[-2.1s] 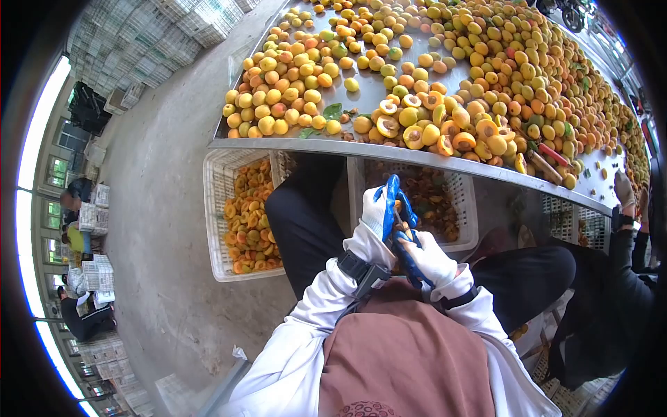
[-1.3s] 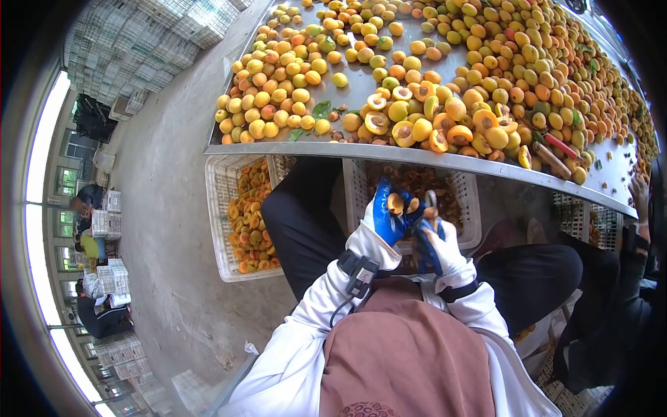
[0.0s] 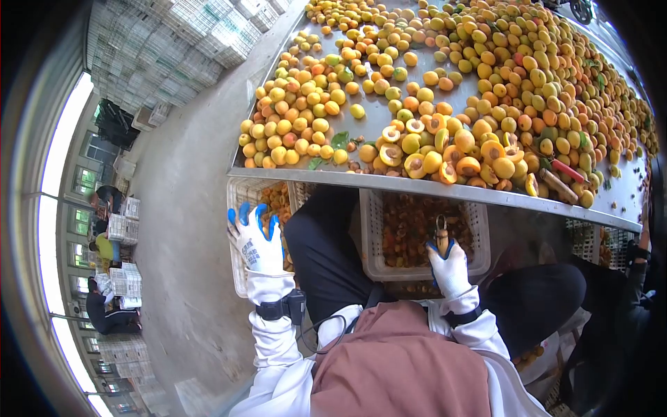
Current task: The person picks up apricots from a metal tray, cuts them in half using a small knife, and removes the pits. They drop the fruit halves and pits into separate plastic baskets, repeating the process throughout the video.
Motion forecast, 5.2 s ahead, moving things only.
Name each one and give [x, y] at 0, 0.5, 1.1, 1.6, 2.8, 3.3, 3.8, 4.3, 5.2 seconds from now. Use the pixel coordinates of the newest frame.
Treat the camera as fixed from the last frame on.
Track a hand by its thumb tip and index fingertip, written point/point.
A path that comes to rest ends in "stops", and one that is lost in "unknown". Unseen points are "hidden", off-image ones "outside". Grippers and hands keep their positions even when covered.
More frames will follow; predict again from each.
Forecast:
small wooden-handled pitting knife: [442, 236] [432, 241] [430, 242] [431, 244] [413, 251] [412, 255] [417, 253] [404, 263] [424, 245]
apricot half: hidden hidden hidden [373, 135] [400, 236] [404, 237] [413, 233] [398, 247] hidden
left hand: [267, 219]/[259, 209] [392, 163]/[380, 147] [396, 167]/[380, 144] [364, 138]/[367, 127] [384, 215]/[409, 217] [389, 216]/[411, 228] [401, 217]/[420, 224] [405, 214]/[407, 241] [337, 167]/[325, 146]
right hand: [430, 246]/[438, 247] [421, 254]/[427, 251] [419, 255]/[426, 252] [420, 256]/[426, 255] [408, 267]/[412, 258] [403, 270]/[403, 270] [408, 264]/[405, 270] [406, 281]/[401, 282] [416, 258]/[421, 255]

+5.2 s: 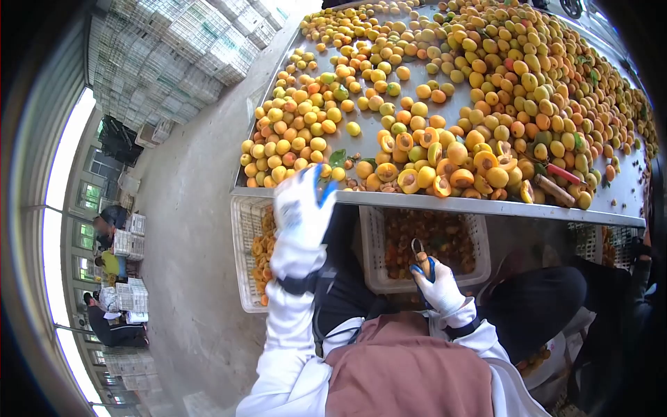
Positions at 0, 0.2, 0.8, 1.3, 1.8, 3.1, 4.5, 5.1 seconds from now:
small wooden-handled pitting knife: [421, 257] [422, 258] [425, 257] [421, 258] [423, 263] [419, 277] [453, 248] [450, 250]
apricot half: [386, 142] [386, 155] [387, 199] [413, 238] [416, 247] [414, 259] [419, 260] [421, 264]
left hand: [333, 186]/[321, 167] [388, 148]/[381, 129] [387, 203]/[388, 183] [401, 227]/[418, 225] [408, 234]/[421, 236] [407, 243]/[426, 244] [421, 272]/[427, 246] [420, 276]/[429, 247]
right hand: [414, 270]/[419, 267] [416, 271]/[420, 267] [413, 273]/[415, 267] [413, 271]/[415, 265] [414, 272]/[409, 278] [414, 291]/[413, 288] [436, 258]/[433, 257] [432, 264]/[429, 261]

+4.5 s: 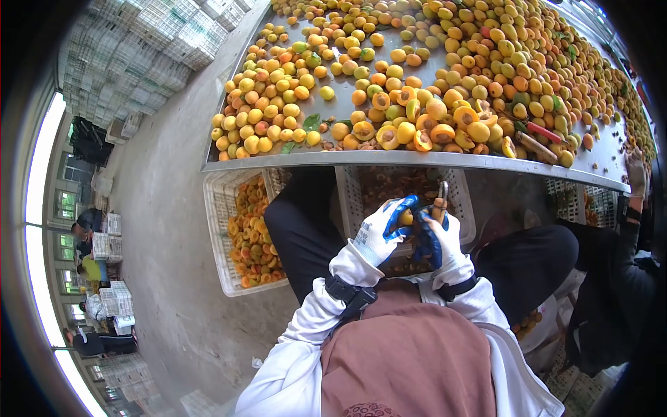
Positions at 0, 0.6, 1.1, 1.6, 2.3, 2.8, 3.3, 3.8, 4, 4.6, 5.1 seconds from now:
small wooden-handled pitting knife: [440, 203] [436, 205] [428, 206] [421, 215] [393, 232] [392, 231] [396, 234] [390, 248] [393, 246] [400, 244] [408, 225]
apricot half: [388, 137] [388, 137] [388, 137] [379, 167] [365, 210] [383, 219] [387, 218] [379, 230] [383, 226] [391, 214] hidden
left hand: [408, 230]/[413, 201] [408, 234]/[415, 202] [243, 222]/[225, 194] [398, 145]/[387, 120] [353, 197]/[366, 188] [369, 200]/[390, 204] [380, 193]/[398, 210] [383, 206]/[390, 229] [376, 199]/[390, 218] [382, 188]/[403, 205] [251, 206]/[241, 191]
right hand: [423, 214]/[419, 214] [419, 220]/[415, 219] [415, 219]/[423, 219] [410, 227]/[418, 222] [389, 248]/[392, 239] [387, 243]/[391, 239] [398, 241]/[397, 250] [398, 262]/[382, 246] [387, 261]/[380, 245] [411, 261]/[395, 259] [402, 239]/[416, 230]

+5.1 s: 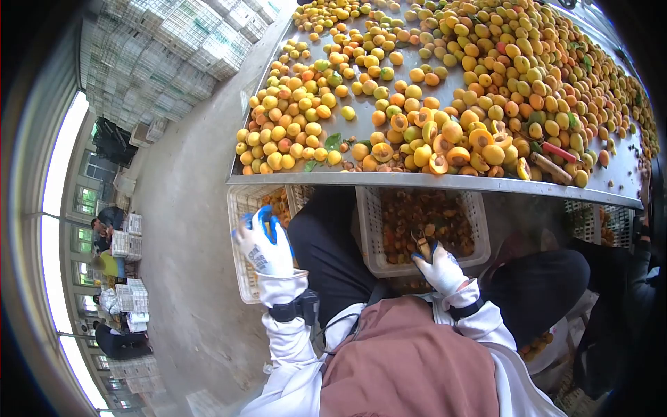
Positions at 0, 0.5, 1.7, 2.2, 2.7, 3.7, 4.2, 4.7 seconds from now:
apricot half: [382, 152] hidden [411, 230] [415, 236] [413, 237] [415, 231] [418, 235] [417, 238]
left hand: [272, 222]/[262, 208] [389, 157]/[383, 139] [398, 211]/[418, 216] [407, 216]/[422, 228] [407, 215]/[422, 230] [404, 198]/[426, 222] [406, 205]/[426, 229] [416, 208]/[427, 238]
right hand: [416, 258]/[430, 250] [416, 260]/[428, 254] [414, 259]/[414, 253] [418, 259]/[411, 260] [415, 258]/[411, 262] [419, 256]/[414, 264] [420, 259]/[414, 269] [422, 266]/[411, 257]

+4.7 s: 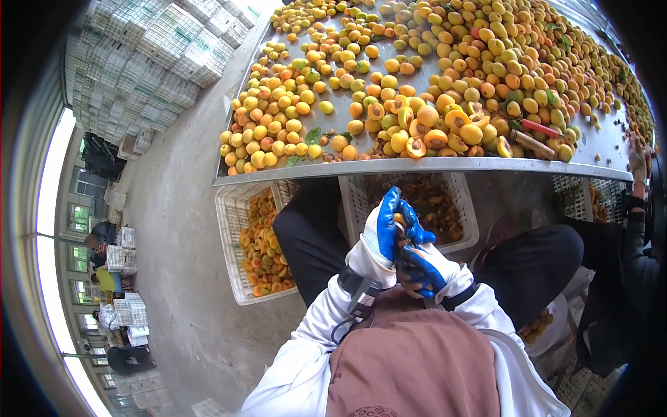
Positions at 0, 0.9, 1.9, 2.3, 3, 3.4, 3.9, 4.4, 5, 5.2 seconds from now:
small wooden-handled pitting knife: [402, 240] [419, 223] [450, 212] [438, 218] [411, 238] [408, 242] [404, 244] [420, 227] [412, 229] [414, 229]
apricot half: hidden hidden [422, 222] [406, 223] [402, 225] [398, 225] [396, 226] hidden hidden hidden
apricot half: [376, 112] [376, 112] [376, 112] [376, 112] [376, 112] [376, 112] [376, 112] [376, 112] [376, 112] [373, 127]
left hand: [395, 190]/[408, 219] [304, 197]/[285, 178] [419, 220]/[428, 221] [389, 201]/[417, 207] [385, 196]/[409, 213] [390, 192]/[410, 221] [389, 192]/[407, 221] [396, 196]/[403, 208] [320, 148]/[310, 118] [371, 122]/[368, 94]
right hand: [406, 248]/[395, 241] [412, 229]/[412, 235] [431, 222]/[432, 217] [426, 224]/[422, 224] [403, 245]/[404, 245] [404, 250]/[401, 261] [401, 254]/[393, 253] [415, 237]/[414, 245] [405, 239]/[408, 243] [407, 239]/[410, 243]

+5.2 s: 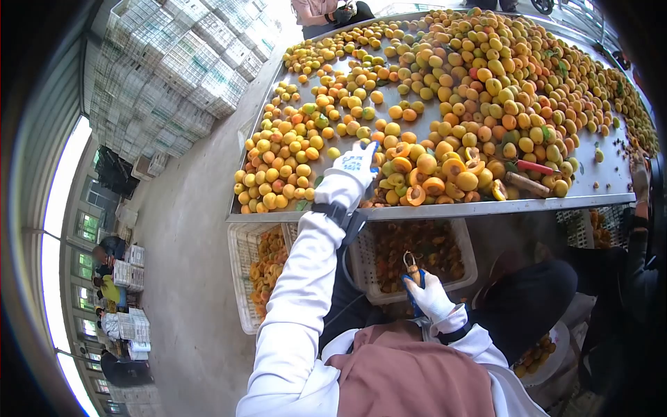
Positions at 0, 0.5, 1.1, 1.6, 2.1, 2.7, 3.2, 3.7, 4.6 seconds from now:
small wooden-handled pitting knife: [413, 271] [421, 265] [405, 280] [403, 287] [400, 288] [402, 294] [427, 264] [425, 268] [418, 275]
apricot half: [371, 175] [362, 225] [393, 264] [398, 274] [392, 273] [395, 268] hidden hidden hidden
apricot half: [416, 195] [416, 195] [416, 195] [416, 195] [416, 195] [416, 195] [416, 195] [411, 213] [400, 249]
left hand: [373, 172]/[372, 144] [369, 221]/[376, 217] [379, 245]/[403, 254] [394, 246]/[402, 264] [380, 244]/[397, 268] [387, 240]/[399, 256] [279, 255]/[267, 257] [427, 198]/[405, 186] [397, 236]/[405, 237]
right hand: [405, 280]/[409, 283] [412, 277]/[415, 270] [398, 289]/[398, 284] [397, 296]/[394, 296] [393, 296]/[392, 301] [408, 302]/[398, 308] [419, 271]/[420, 280] [416, 276]/[416, 281] [410, 288]/[411, 276]

